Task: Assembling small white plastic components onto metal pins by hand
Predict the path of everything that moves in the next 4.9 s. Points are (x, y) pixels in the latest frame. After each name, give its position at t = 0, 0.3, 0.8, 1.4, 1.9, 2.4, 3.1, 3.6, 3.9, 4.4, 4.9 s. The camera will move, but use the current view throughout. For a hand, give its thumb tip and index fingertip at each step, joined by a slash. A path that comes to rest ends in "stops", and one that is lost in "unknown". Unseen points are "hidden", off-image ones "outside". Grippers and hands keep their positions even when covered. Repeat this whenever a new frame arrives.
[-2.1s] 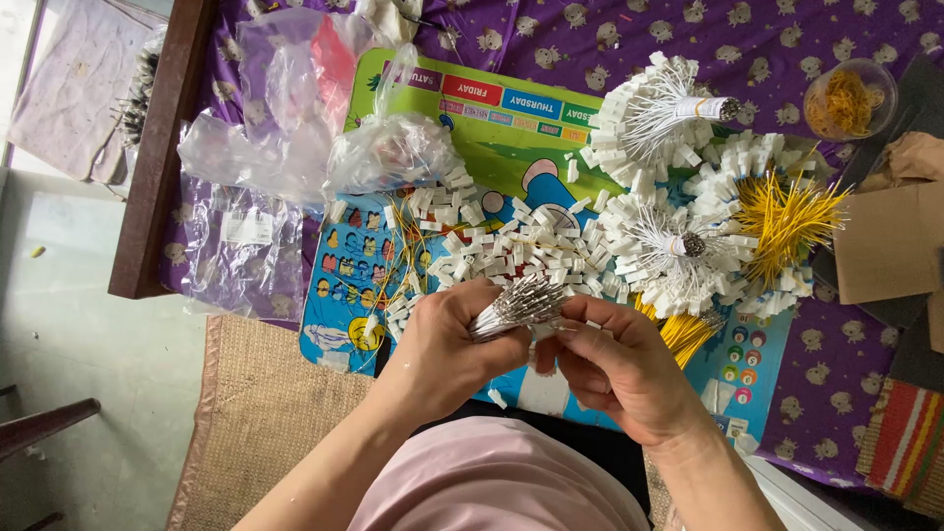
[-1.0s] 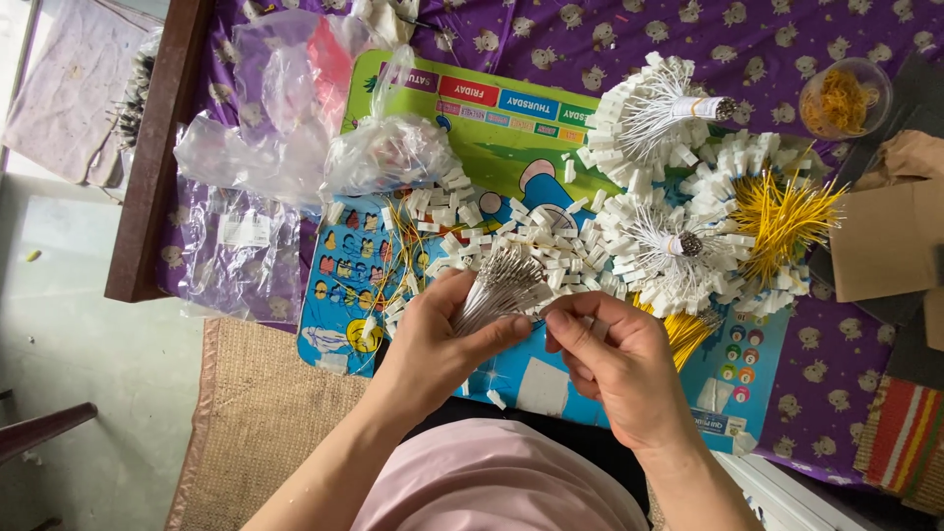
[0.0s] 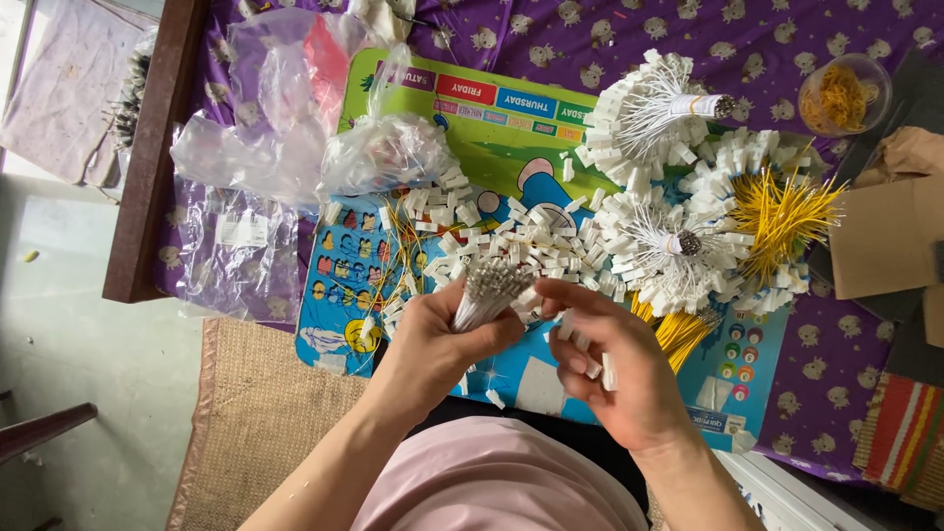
bundle of white wires with metal pins: (488, 296) (494, 294) (501, 306) (505, 297) (510, 308) (515, 310) (515, 302) (461, 296) (454, 344) (458, 347) (479, 334)
handful of white plastic connectors: (587, 351) (567, 317) (565, 324) (540, 321) (543, 333) hidden hidden (560, 339) (571, 338) (559, 345) (530, 349)
left hand: (519, 324)/(517, 319) (511, 330)/(507, 323) (516, 338)/(509, 342) (512, 328)/(512, 324) (515, 341)/(507, 329) (518, 345)/(514, 325) (540, 329)/(525, 310) (481, 311)/(478, 327) (491, 356)/(487, 365) (504, 363)/(497, 380) (503, 363)/(468, 377)
right hand: (573, 321)/(536, 287) (574, 312)/(551, 286) (577, 309)/(562, 301) (555, 313)/(540, 322) (549, 323)/(540, 338) (552, 316)/(548, 327) (545, 312)/(546, 321) (568, 317)/(549, 304) (539, 341)/(524, 327) (533, 350)/(515, 330) (547, 350)/(536, 338)

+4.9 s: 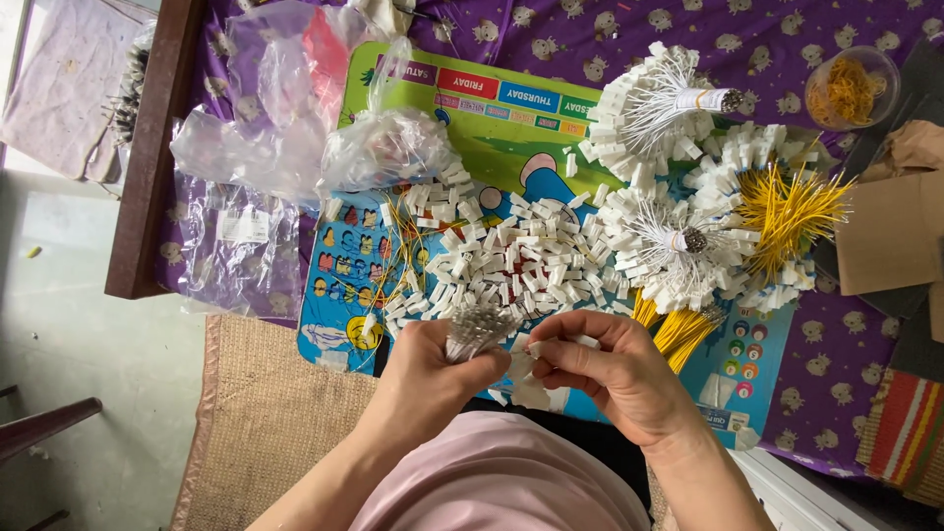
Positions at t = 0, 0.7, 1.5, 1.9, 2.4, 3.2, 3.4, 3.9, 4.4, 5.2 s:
bundle of white wires with metal pins: (476, 333) (496, 332) (481, 323) (475, 316) (481, 319) (502, 325) (507, 327) (506, 317) stops
handful of white plastic connectors: (528, 348) (553, 343) (581, 336) (575, 339) (567, 328) (555, 344) (546, 352) (551, 350) (549, 354) hidden
left hand: (501, 363)/(466, 377) (515, 357)/(462, 373) (519, 346)/(511, 351) (502, 342)/(491, 352) (504, 341)/(485, 357) (509, 354)/(475, 356) (507, 362)/(463, 348) (510, 351)/(468, 343) (512, 357)/(481, 350) (527, 353)/(502, 357)
right hand: (546, 349)/(535, 337) (536, 359)/(526, 342) (575, 311)/(552, 296) (570, 339)/(553, 318) (564, 345)/(536, 300) (572, 349)/(551, 346) (565, 355)/(543, 352) (566, 351)/(546, 347) (566, 352)/(545, 348) (552, 349)/(539, 352)

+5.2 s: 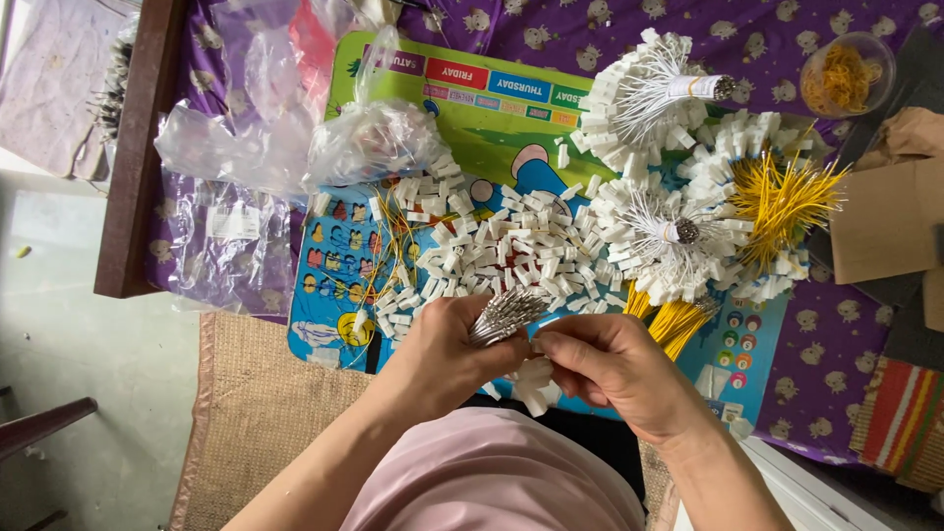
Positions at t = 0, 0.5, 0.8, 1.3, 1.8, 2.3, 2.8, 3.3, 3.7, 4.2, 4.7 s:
bundle of white wires with metal pins: (503, 317) (506, 316) (485, 304) (488, 311) (504, 316) (506, 316) (511, 319) (462, 339) (457, 350) (439, 366) (427, 367)
handful of white plastic connectors: hidden hidden (594, 312) (575, 327) (561, 328) (552, 324) hidden hidden hidden hidden hidden
left hand: (517, 349)/(493, 354) (517, 347)/(492, 350) (516, 325)/(518, 331) (521, 339)/(487, 359) (521, 344)/(510, 357) (521, 339)/(496, 356) (535, 335)/(510, 361) (494, 340)/(498, 342) (486, 363)/(477, 367) (479, 386)/(478, 383) (467, 384)/(469, 381)
right hand: (543, 345)/(531, 348) (540, 344)/(532, 357) (594, 331)/(565, 281) (580, 306)/(555, 300) (571, 303)/(561, 335) (569, 301)/(560, 331) (554, 311)/(543, 340) (517, 367)/(513, 387) (508, 305)/(536, 255) (509, 299)/(520, 283) (519, 302)/(518, 301)

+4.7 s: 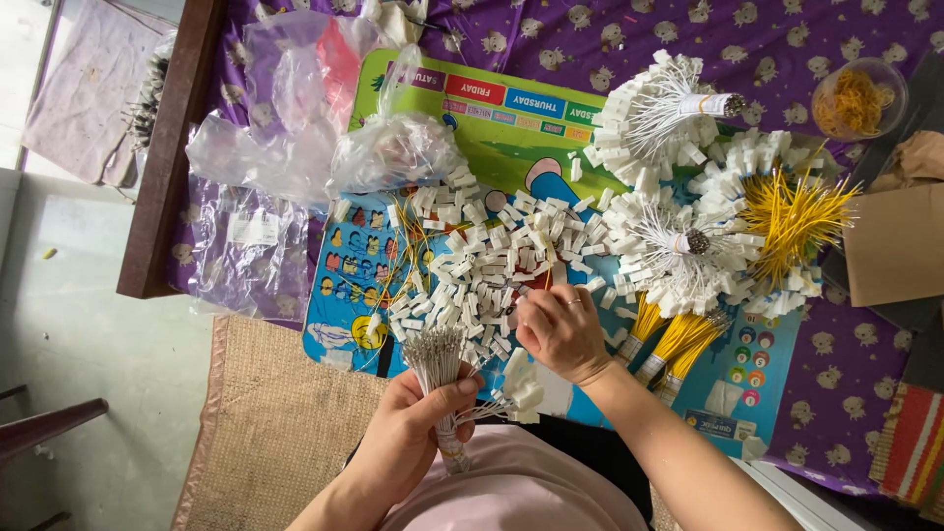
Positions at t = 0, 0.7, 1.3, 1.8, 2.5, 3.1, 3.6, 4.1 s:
bundle of white wires with metal pins: (435, 369) (433, 358) (456, 319) (458, 320) (478, 313) (480, 320) (495, 321) (496, 321)
handful of white plastic connectors: hidden (551, 241) (592, 357) (603, 365) (591, 362) (594, 350) (575, 359) (564, 367)
left hand: (474, 387)/(476, 384) (470, 375)/(474, 369) (495, 344)/(490, 355) (499, 336)/(461, 367) (507, 330)/(513, 321) (513, 340)/(485, 359) (519, 340)/(472, 357) (522, 342)/(490, 364)
right hand: (527, 311)/(526, 309) (551, 262)/(552, 233) (548, 325)/(538, 304) (555, 338)/(541, 319) (560, 326)/(535, 304) (570, 307)/(571, 292) (553, 312)/(550, 324) (533, 326)/(531, 328)

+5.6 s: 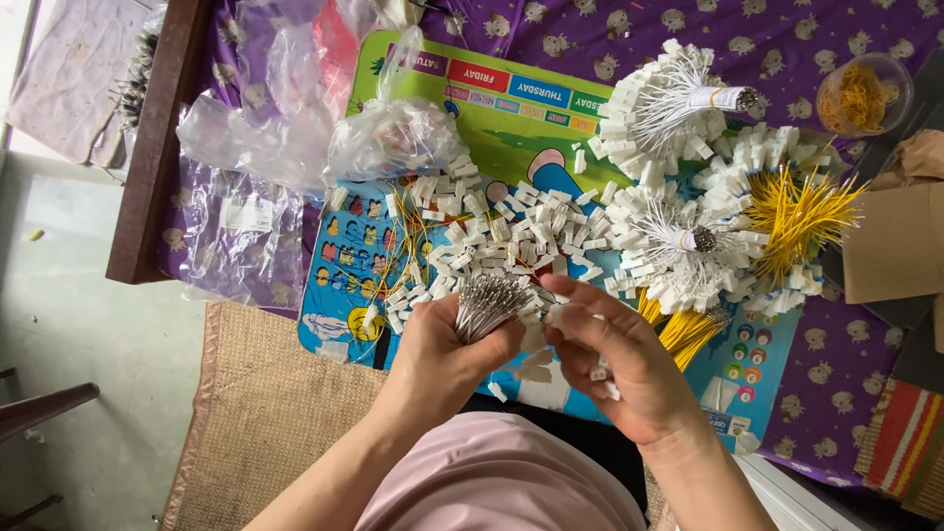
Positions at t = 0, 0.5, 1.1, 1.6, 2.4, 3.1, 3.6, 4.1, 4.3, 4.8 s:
bundle of white wires with metal pins: (485, 307) (504, 318) (500, 309) (495, 309) (484, 292) (480, 296) (493, 300) (499, 313) (507, 318) (510, 312)
handful of white plastic connectors: (602, 372) (600, 364) (593, 371) (600, 361) (593, 364) (606, 346) (592, 335) (588, 329) (605, 323) (597, 330)
left hand: (511, 332)/(481, 354) (520, 338)/(487, 352) (515, 333)/(487, 345) (509, 332)/(476, 347) (524, 308)/(534, 298) (509, 323)/(490, 334) (511, 333)/(487, 339) (512, 338)/(493, 344) (515, 348)/(489, 347) (521, 341)/(502, 342)
right hand: (567, 319)/(546, 284) (580, 312)/(560, 295) (575, 313)/(568, 295) (587, 309)/(578, 293) (586, 302)/(575, 291) (574, 309)/(569, 297) (547, 324)/(538, 317) (570, 299)/(573, 320) (562, 306)/(557, 313) (552, 312)/(546, 316)

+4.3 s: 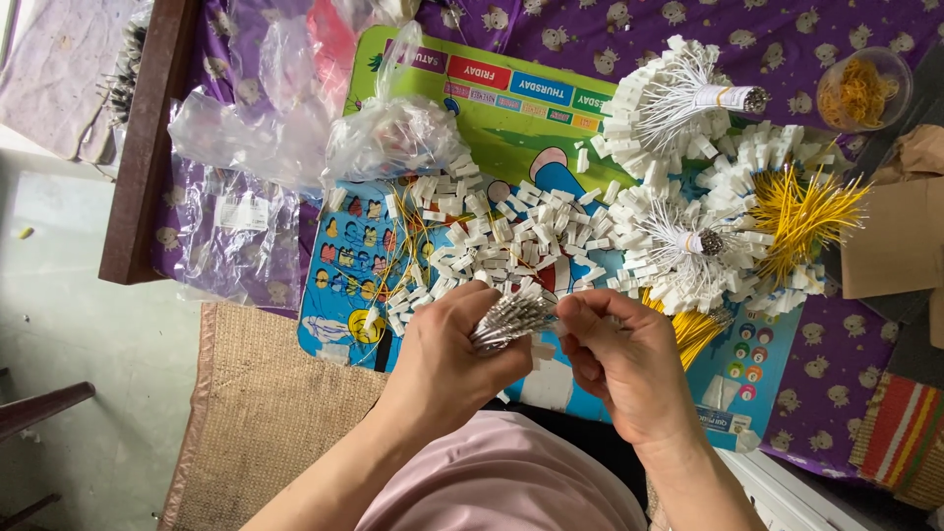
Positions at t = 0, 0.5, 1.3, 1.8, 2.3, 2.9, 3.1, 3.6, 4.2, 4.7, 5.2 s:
bundle of white wires with metal pins: (509, 320) (512, 315) (482, 286) (500, 300) (498, 299) (515, 309) (511, 302) (481, 287) (501, 305) stops
handful of white plastic connectors: (608, 324) (599, 331) (632, 343) (608, 333) (601, 343) (595, 344) (595, 342) (610, 337) (599, 342) (590, 345) (578, 349)
left hand: (517, 350)/(491, 350) (523, 344)/(504, 345) (521, 315)/(519, 312) (525, 326)/(529, 327) (517, 327)/(520, 330) (522, 341)/(516, 342) (531, 325)/(520, 329) (513, 319)/(513, 308) (524, 333)/(522, 337) (524, 333)/(521, 339) (531, 322)/(532, 335)
right hand: (564, 307)/(558, 314) (554, 313)/(548, 317) (629, 310)/(613, 301) (604, 316)/(581, 291) (569, 335)/(558, 313) (551, 335)/(541, 319) (553, 332)/(546, 313) (602, 316)/(572, 285) (590, 319)/(568, 292) (587, 318)/(573, 294) (579, 324)/(579, 302)

